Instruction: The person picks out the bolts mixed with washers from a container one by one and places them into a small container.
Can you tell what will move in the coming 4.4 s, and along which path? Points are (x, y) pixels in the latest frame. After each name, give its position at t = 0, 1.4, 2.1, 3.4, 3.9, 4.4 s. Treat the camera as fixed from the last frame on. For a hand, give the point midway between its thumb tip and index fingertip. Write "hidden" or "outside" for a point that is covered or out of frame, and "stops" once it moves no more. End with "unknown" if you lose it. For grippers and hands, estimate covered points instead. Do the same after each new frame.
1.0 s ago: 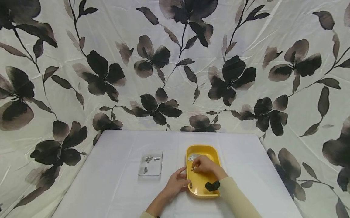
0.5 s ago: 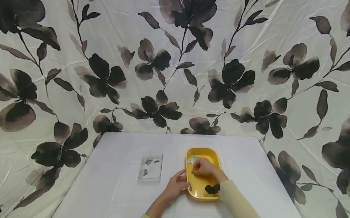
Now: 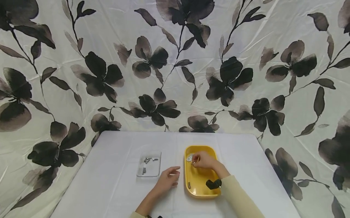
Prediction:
small silver bolt: (194, 163) (165, 149) (154, 152) (147, 159) (152, 165) (152, 165)
left hand: (174, 170) (132, 162) (135, 164) (136, 164) (134, 164) (135, 157)
right hand: (188, 164) (161, 150) (150, 152) (143, 156) (150, 155) (165, 153)

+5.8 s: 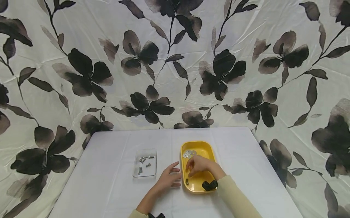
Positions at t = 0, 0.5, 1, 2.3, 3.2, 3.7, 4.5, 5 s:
small silver bolt: (187, 182) (187, 182) (187, 182) (186, 177) (189, 177) (187, 175) (191, 155) (178, 149)
left hand: (175, 167) (179, 170) (179, 171) (179, 170) (179, 171) (179, 171) (173, 168) (145, 159)
right hand: (182, 172) (182, 176) (182, 174) (183, 169) (184, 177) (184, 173) (186, 156) (175, 148)

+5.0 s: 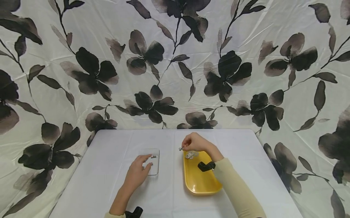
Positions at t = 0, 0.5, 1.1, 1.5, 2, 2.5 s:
small silver bolt: (181, 149) (168, 144) (158, 144) (153, 146) (148, 147) (152, 155)
left hand: (147, 158) (132, 157) (131, 159) (133, 160) stops
right hand: (178, 148) (165, 144) (156, 144) (151, 145) (146, 146) (143, 148)

